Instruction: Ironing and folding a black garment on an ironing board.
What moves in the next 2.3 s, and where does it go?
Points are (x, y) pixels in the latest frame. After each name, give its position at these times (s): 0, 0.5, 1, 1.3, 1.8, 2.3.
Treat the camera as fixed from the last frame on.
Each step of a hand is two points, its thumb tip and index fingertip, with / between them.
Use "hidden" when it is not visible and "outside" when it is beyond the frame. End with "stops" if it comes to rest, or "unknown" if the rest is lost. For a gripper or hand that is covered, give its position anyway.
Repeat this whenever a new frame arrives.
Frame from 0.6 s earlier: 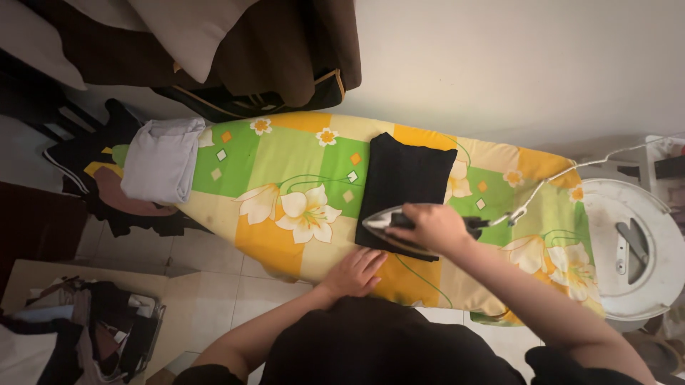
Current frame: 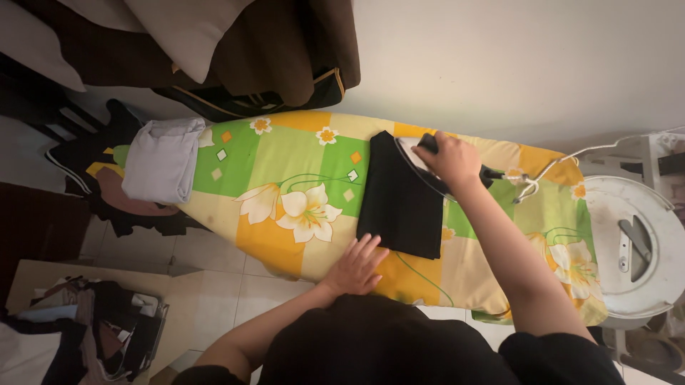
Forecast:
corded clothes iron: (437, 164) (411, 218) (412, 163) (411, 210) (447, 235) (555, 222)
left hand: (381, 275)/(383, 249) (342, 269)/(338, 243) (336, 265)/(331, 248) (335, 265)/(330, 248) (347, 256)/(345, 239) (395, 249)/(406, 229)
right hand: (413, 149)/(440, 149) (387, 218)/(405, 204) (381, 155)/(407, 150) (378, 207)/(402, 197) (424, 229)/(449, 224) (540, 194)/(572, 202)

